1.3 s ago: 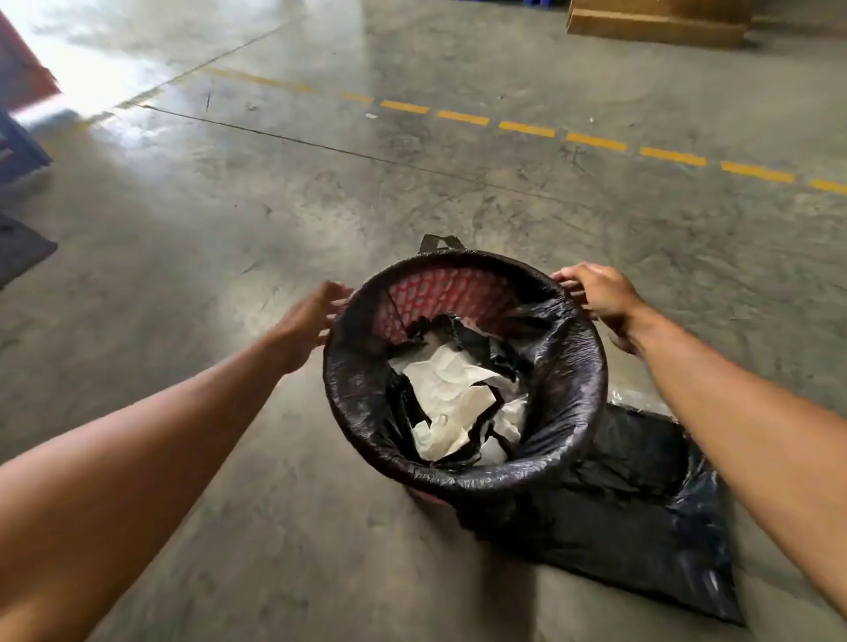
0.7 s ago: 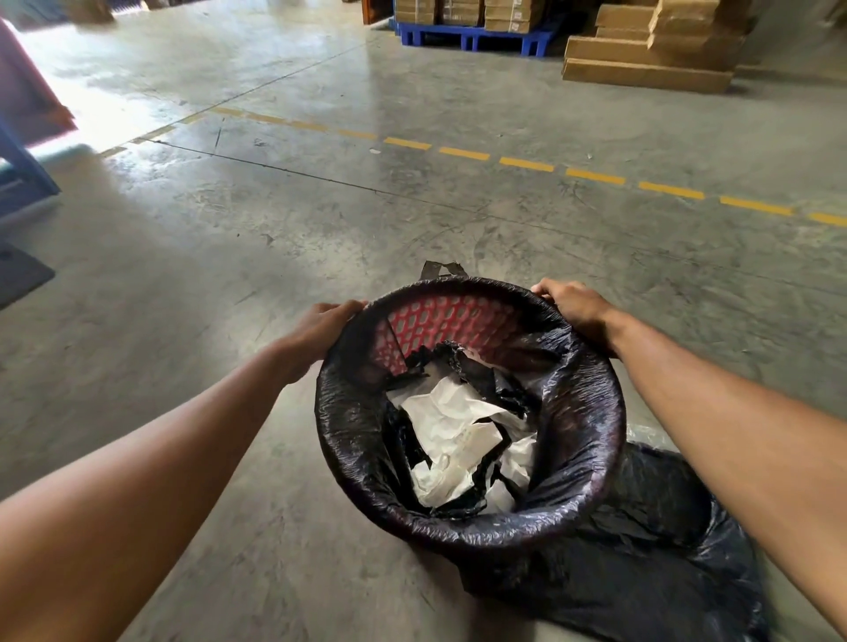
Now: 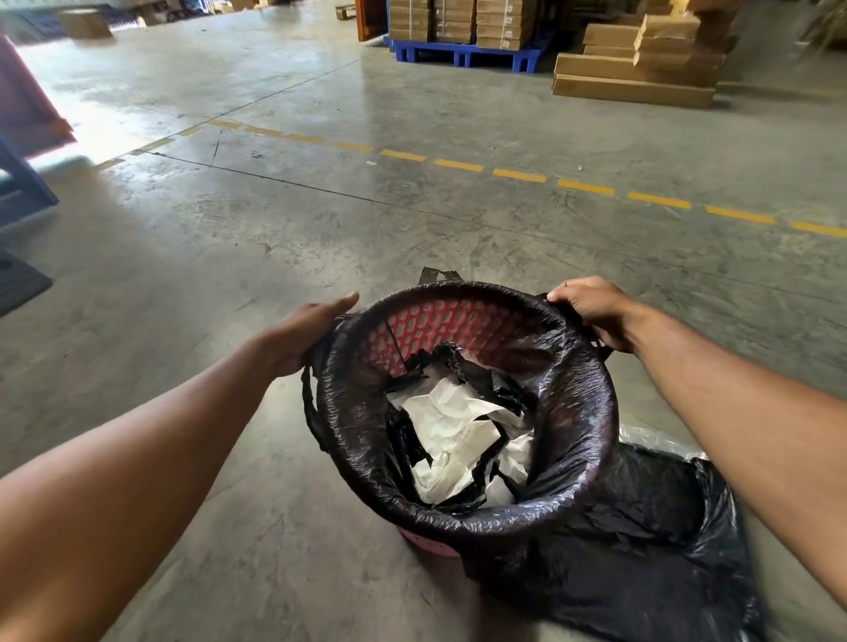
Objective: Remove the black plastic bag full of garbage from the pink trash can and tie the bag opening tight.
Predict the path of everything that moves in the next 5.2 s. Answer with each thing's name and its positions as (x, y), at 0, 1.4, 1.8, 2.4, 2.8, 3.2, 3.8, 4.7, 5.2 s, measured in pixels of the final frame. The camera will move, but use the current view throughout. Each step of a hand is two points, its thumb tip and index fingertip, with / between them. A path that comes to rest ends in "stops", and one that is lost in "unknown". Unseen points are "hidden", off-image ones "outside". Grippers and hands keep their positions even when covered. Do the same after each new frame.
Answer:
filled black garbage bag: (463, 417) (471, 460) (474, 424) (474, 418) (486, 430) (470, 452) (467, 426) (473, 445) (472, 436)
left hand: (365, 301)/(364, 327) (326, 504)/(335, 482) (303, 343)/(303, 345) (281, 215)/(292, 223) (463, 304)/(464, 228) (507, 309)/(510, 330) (452, 264)/(483, 311) (486, 357)/(480, 360) (454, 345)/(444, 369)
right hand: (550, 302)/(544, 306) (631, 477)/(628, 472) (656, 352)/(659, 353) (691, 250)/(684, 264) (577, 224)/(557, 272) (448, 280)/(461, 289) (529, 271)/(523, 265) (516, 305)/(442, 251) (508, 346)/(510, 338)

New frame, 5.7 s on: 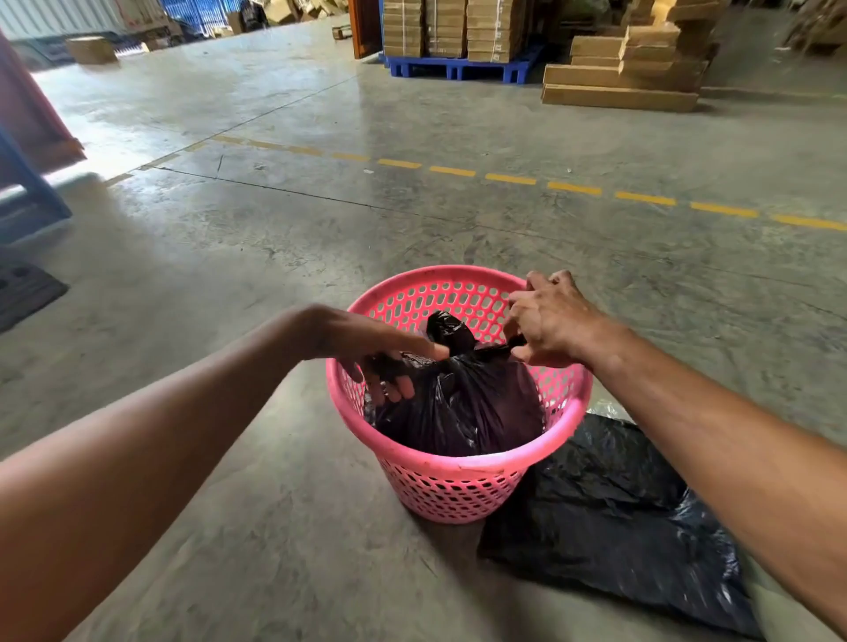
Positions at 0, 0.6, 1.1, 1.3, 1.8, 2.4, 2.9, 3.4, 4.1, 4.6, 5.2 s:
left hand: (446, 357)/(408, 397) (430, 345)/(413, 347) (395, 390)/(388, 388) (410, 380)/(383, 392) (421, 285)/(454, 306) (466, 303)/(485, 321) (436, 295)/(460, 313) (449, 273)/(452, 297) (423, 332)/(438, 325) (398, 368)/(395, 374) (547, 486)/(535, 428)
right hand: (511, 352)/(510, 334) (488, 345)/(486, 342) (511, 362)/(510, 352) (518, 360)/(514, 352) (503, 308)/(495, 301) (468, 282)/(458, 256) (504, 304)/(492, 291) (468, 365)/(458, 358) (478, 339)/(483, 333) (515, 358)/(509, 343) (601, 440)/(602, 409)

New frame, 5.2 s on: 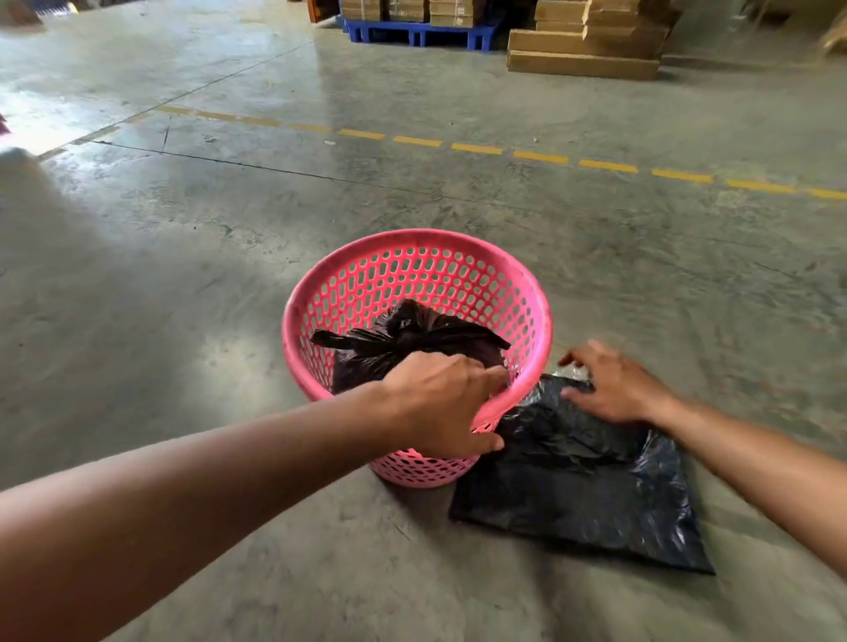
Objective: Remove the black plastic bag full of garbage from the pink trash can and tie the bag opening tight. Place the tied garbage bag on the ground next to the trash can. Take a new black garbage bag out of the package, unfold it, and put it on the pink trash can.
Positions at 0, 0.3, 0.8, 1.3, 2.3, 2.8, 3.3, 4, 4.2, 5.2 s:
filled black garbage bag: (410, 344) (410, 344) (410, 344) (431, 367) (401, 353) (347, 195) (166, 210) (208, 375) (218, 413) (218, 413)
pink perforated trash can: (417, 355) (417, 355) (417, 355) (417, 355) (395, 359) (385, 358) (366, 355) (368, 352) (375, 361) (375, 361)
left hand: (508, 441)/(497, 387) (481, 428)/(492, 395) (489, 444)/(476, 401) (420, 364)/(409, 335) (400, 293)/(387, 286) (314, 40)/(293, 47) (97, 98)/(53, 113) (229, 284)/(178, 284) (274, 158)/(253, 150) (484, 477)/(465, 462)
right hand: (564, 397)/(565, 368) (526, 499)/(523, 437) (523, 460)/(523, 425) (526, 279)/(525, 287) (507, 280)/(506, 282) (483, 286)/(494, 300) (468, 281)/(468, 288) (465, 285)/(471, 300) (494, 252)/(505, 272) (675, 502)/(684, 501)

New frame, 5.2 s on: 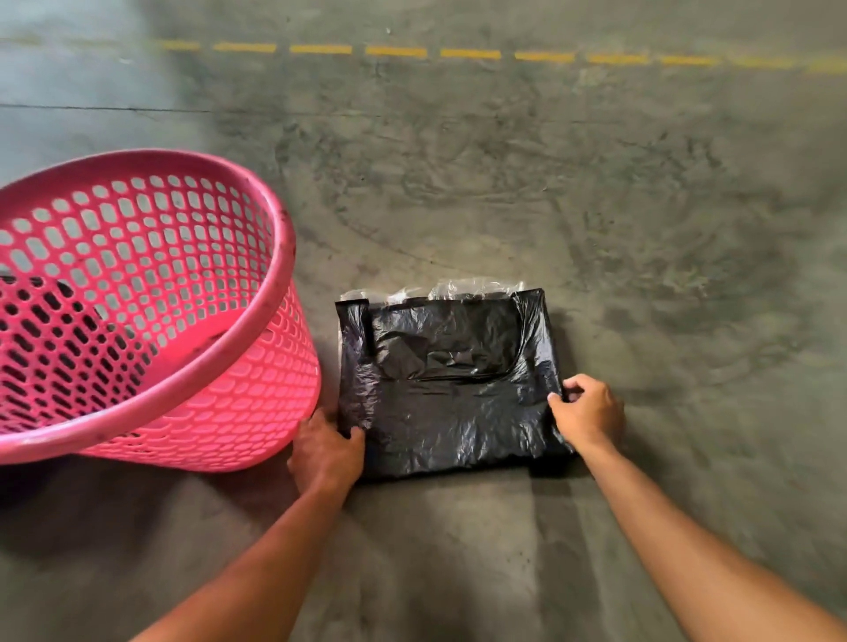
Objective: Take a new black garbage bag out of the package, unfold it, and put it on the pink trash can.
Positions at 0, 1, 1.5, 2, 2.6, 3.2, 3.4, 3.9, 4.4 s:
new black garbage bag: (453, 394) (473, 423) (488, 430) (508, 395) outside outside (37, 242) (74, 290) outside
left hand: (359, 426)/(339, 415) (397, 435)/(364, 422) (418, 458)/(412, 422) (441, 393)/(451, 391) outside outside outside outside outside
right hand: (551, 395)/(559, 391) (550, 419)/(547, 407) (554, 423)/(553, 411) (551, 375)/(534, 364) outside outside outside/(40, 199) (121, 198)/(107, 178) (243, 252)/(253, 234)

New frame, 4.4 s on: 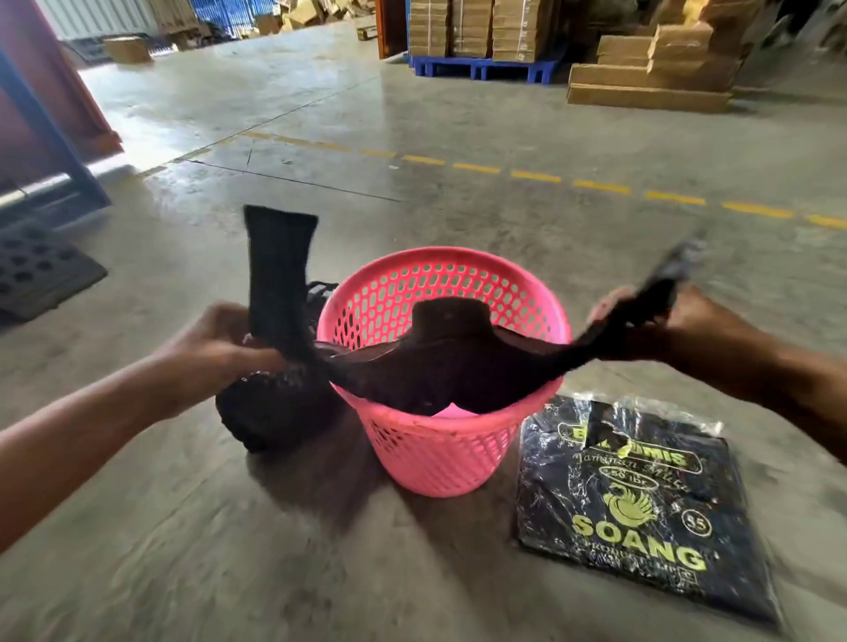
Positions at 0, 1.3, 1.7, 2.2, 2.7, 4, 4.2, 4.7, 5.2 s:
new black garbage bag: (443, 364) (449, 415) (446, 415) (439, 403) (438, 395) (446, 365) (449, 366) (442, 378) (439, 384)
pink perforated trash can: (443, 371) (443, 371) (443, 371) (443, 371) (443, 371) (439, 373) (442, 374) (440, 389) (436, 391)
left hand: (297, 373)/(309, 339) (358, 436)/(364, 386) (321, 455)/(329, 445) (312, 431)/(312, 406) (298, 450)/(289, 350) (387, 307)/(392, 269) (392, 281)/(390, 273) (378, 257)/(370, 262) (341, 290)/(349, 290)
right hand: (585, 348)/(589, 337) (539, 431)/(535, 397) (577, 417)/(581, 426) (590, 421)/(571, 376) (593, 436)/(580, 347) (495, 291)/(501, 269) (497, 292)/(501, 286) (480, 255)/(494, 260) (515, 330)/(510, 312)

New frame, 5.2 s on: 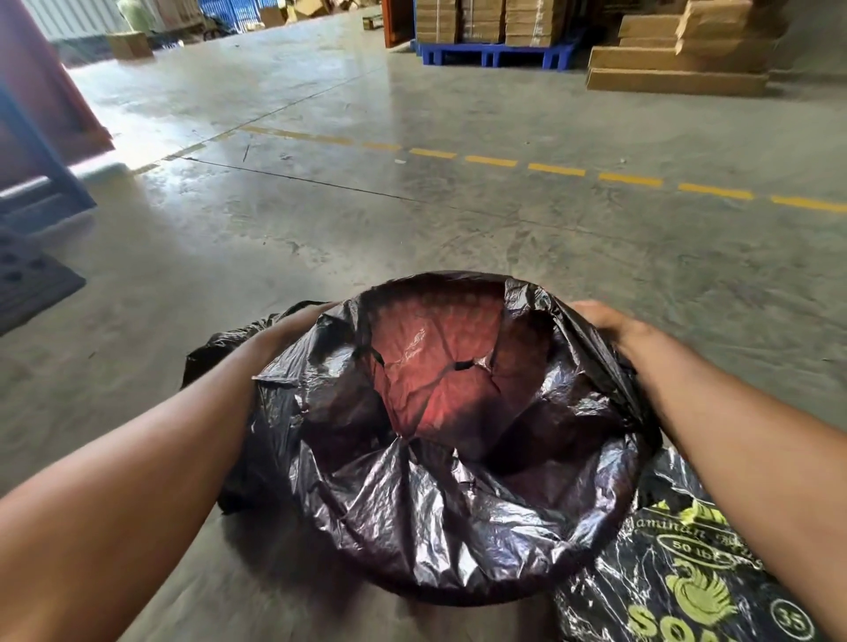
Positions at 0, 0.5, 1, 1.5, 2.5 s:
new black garbage bag: (457, 434) (453, 421) (452, 417) (448, 411) (470, 402)
pink perforated trash can: (453, 443) (456, 445) (453, 441) (450, 444) (474, 453)
left hand: (333, 312)/(343, 310) (330, 368)/(334, 388) (331, 373)/(338, 394) (288, 450)/(301, 441) (387, 429)/(331, 296)
right hand: (554, 366)/(549, 343) (579, 346)/(562, 347) (579, 375)/(569, 400) (602, 407)/(587, 417) (590, 420)/(613, 370)

